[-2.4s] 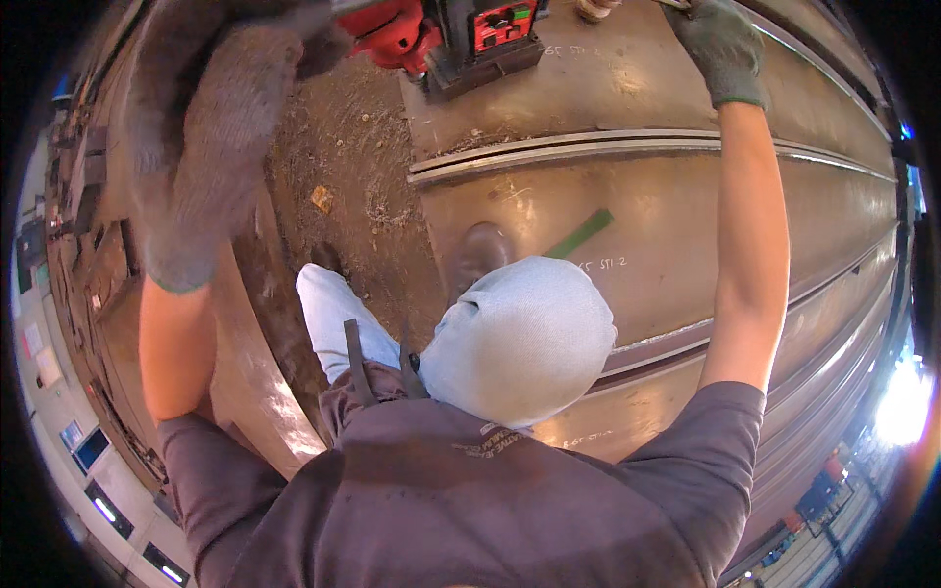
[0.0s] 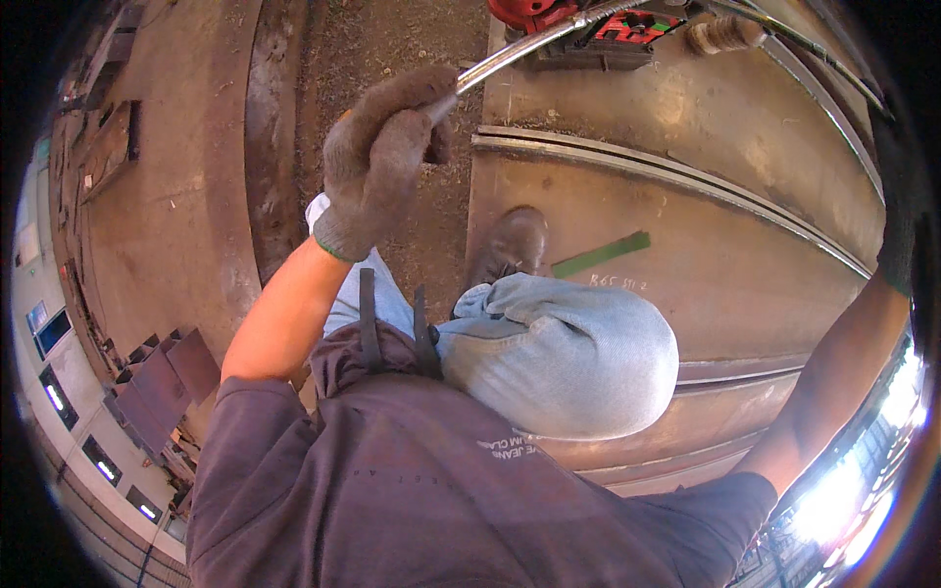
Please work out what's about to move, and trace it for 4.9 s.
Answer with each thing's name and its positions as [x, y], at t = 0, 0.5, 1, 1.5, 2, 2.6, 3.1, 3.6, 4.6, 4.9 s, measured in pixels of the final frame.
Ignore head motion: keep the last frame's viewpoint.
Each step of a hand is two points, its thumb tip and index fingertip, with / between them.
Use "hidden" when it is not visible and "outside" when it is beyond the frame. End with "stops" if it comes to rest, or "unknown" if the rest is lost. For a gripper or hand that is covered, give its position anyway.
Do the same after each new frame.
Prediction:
three-spoke metal drill feed handle: [617, 6] outside outside outside outside [736, 25] [742, 16] outside outside outside
left hand: [412, 117]/[441, 80] [413, 118]/[439, 77] [427, 134]/[449, 99] [497, 157]/[488, 99] [485, 157]/[480, 115] unknown

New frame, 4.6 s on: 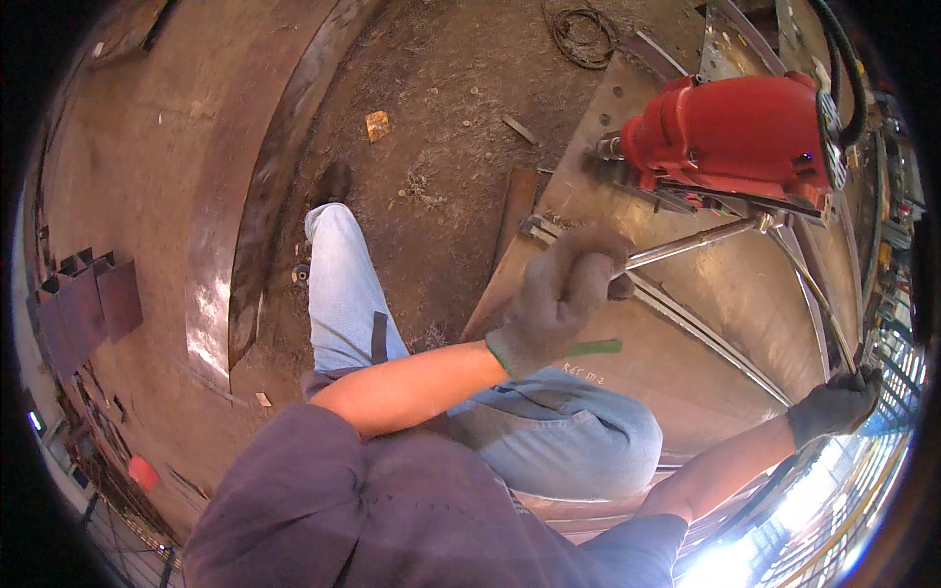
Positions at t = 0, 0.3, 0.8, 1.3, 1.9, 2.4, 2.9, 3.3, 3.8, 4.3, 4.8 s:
three-spoke metal drill feed handle: [765, 220] [760, 218] [747, 192] [747, 190] [759, 184] [751, 171] [766, 227] [761, 220] [761, 220] [759, 218] [748, 196]
left hand: [596, 258]/[615, 255] [595, 263]/[613, 252] [837, 398]/[857, 363] [823, 386]/[841, 359] [518, 261]/[510, 260] [502, 256]/[493, 259] [604, 220]/[598, 203] [602, 272]/[583, 232] [597, 280]/[595, 234] [592, 277]/[596, 231] [828, 417]/[854, 378]
right hand: [867, 377]/[874, 364] [861, 377]/[872, 366] [717, 259]/[702, 252] [655, 247]/[650, 252] [657, 245]/[651, 254] [705, 260]/[704, 263] [861, 357]/[869, 354] [869, 368]/[869, 350] [863, 363]/[874, 356] [865, 359]/[874, 354] [731, 284]/[735, 276]

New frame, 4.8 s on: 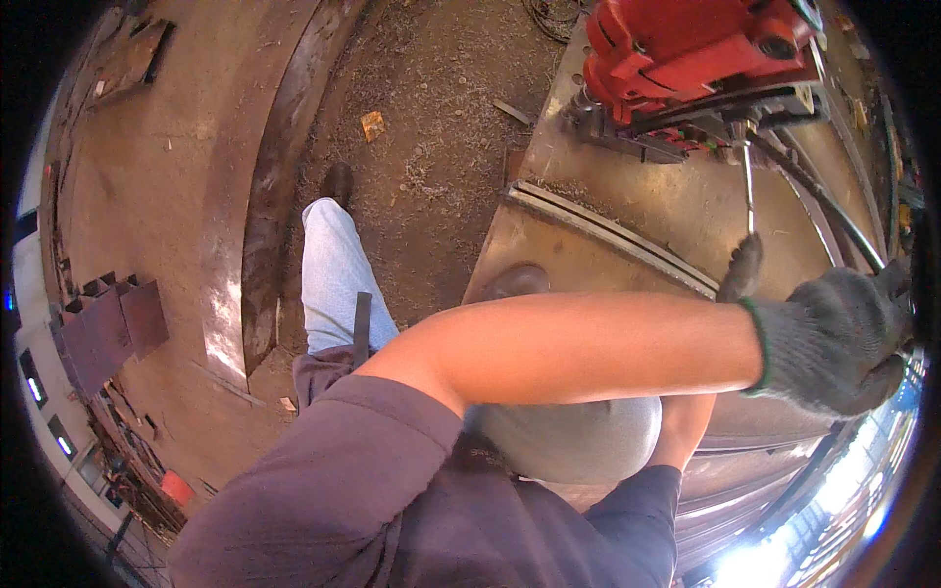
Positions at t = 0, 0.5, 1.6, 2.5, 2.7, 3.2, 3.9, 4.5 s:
three-spoke metal drill feed handle: [744, 131] [730, 107] [762, 123] [769, 159] [765, 160] [746, 146] [765, 143] [791, 160]
left hand: [872, 368]/[896, 312] [595, 238]/[584, 237] [522, 231]/[510, 235] [518, 240]/[514, 242] [518, 239]/[514, 244] [509, 235]/[508, 241] [578, 195]/[575, 158] [566, 188]/[532, 196]
right hand: [750, 243]/[755, 236] [635, 216]/[643, 213] [645, 208]/[644, 213] [642, 214]/[647, 221] [642, 214]/[647, 218] [672, 218]/[679, 218] [887, 314]/[900, 286] unknown

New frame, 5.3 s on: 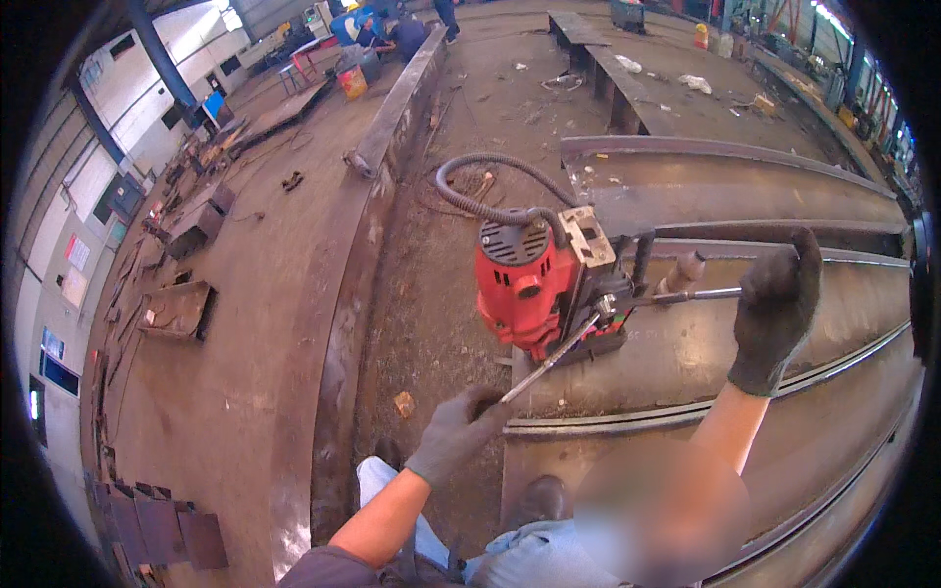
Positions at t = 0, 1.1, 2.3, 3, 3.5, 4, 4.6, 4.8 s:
three-spoke metal drill feed handle: [606, 306] [647, 271] [645, 267] [592, 314] [603, 301] [590, 313] [637, 281] [632, 280]
left hand: [505, 405]/[499, 396] [776, 384]/[768, 317] [455, 403]/[470, 403] [507, 419]/[492, 398] [506, 415]/[493, 419] [487, 404]/[492, 389] [804, 305]/[798, 284] [800, 302]/[795, 288]
right hand: [809, 250]/[793, 219] [657, 367]/[645, 379] [704, 331]/[699, 344] [809, 230]/[803, 217] unknown

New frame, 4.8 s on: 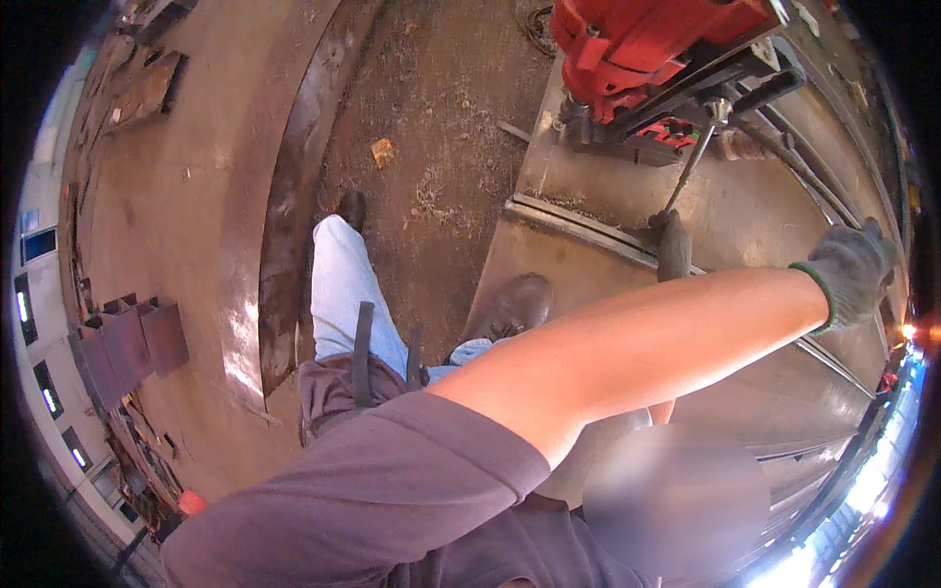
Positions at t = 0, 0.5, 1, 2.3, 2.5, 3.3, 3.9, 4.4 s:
three-spoke metal drill feed handle: [719, 110] [723, 116] [682, 109] [686, 114] [701, 113] [707, 105] stops
brown-stained plastic squirt bottle: [741, 146] [741, 146] [741, 146] [738, 202] [744, 262] [573, 259] [566, 257] [579, 278]
left hand: [874, 288]/[874, 270] [780, 218]/[791, 194] [515, 191]/[489, 168] [518, 199]/[494, 191] [535, 193]/[521, 195] [536, 173]/[506, 164] [541, 177]/[516, 159] [549, 177]/[522, 155]
right hand: [659, 230]/[653, 232] [818, 251]/[807, 243] [778, 188]/[771, 188] [753, 204]/[765, 215] [764, 270]/[778, 266] [563, 237]/[578, 206] [576, 202]/[568, 203] [570, 251]/[591, 220]

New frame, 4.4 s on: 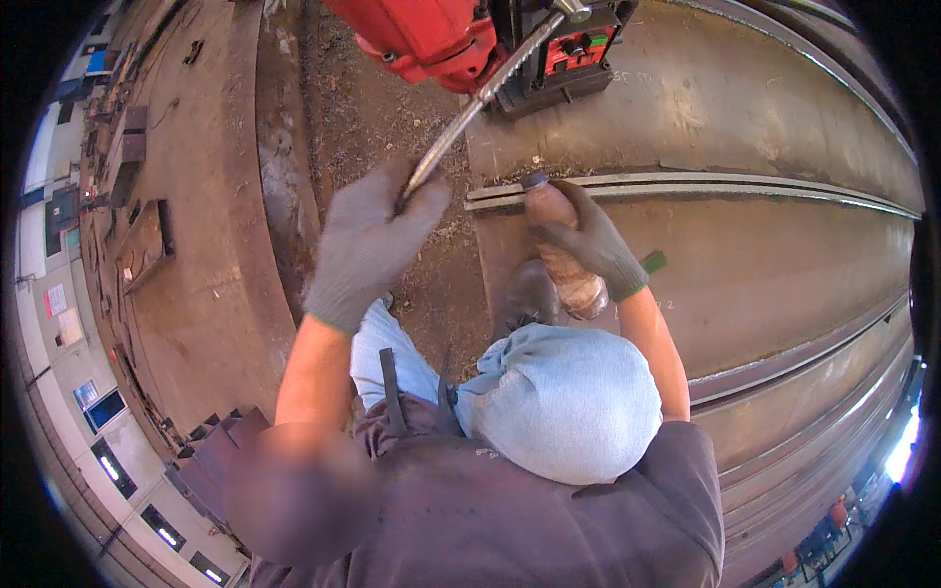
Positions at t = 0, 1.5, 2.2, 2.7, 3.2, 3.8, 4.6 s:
three-spoke metal drill feed handle: [569, 7] [518, 49] [507, 50] [507, 49] [521, 38] [533, 31] [574, 6]
brown-stained plastic squirt bottle: [563, 245] [560, 228] [542, 244] [564, 220] [607, 205] [534, 243] [574, 214]
left hand: [436, 182]/[416, 171] [436, 181]/[414, 169] [426, 176]/[411, 166] [421, 175]/[409, 168] [418, 176]/[409, 170] [422, 167]/[411, 166] [444, 174]/[427, 167]
right hand: [539, 224]/[554, 180] [536, 212]/[560, 162] [531, 177]/[521, 176] [542, 219]/[581, 158] [582, 201]/[639, 179] [520, 195]/[536, 167] [554, 211]/[601, 163]

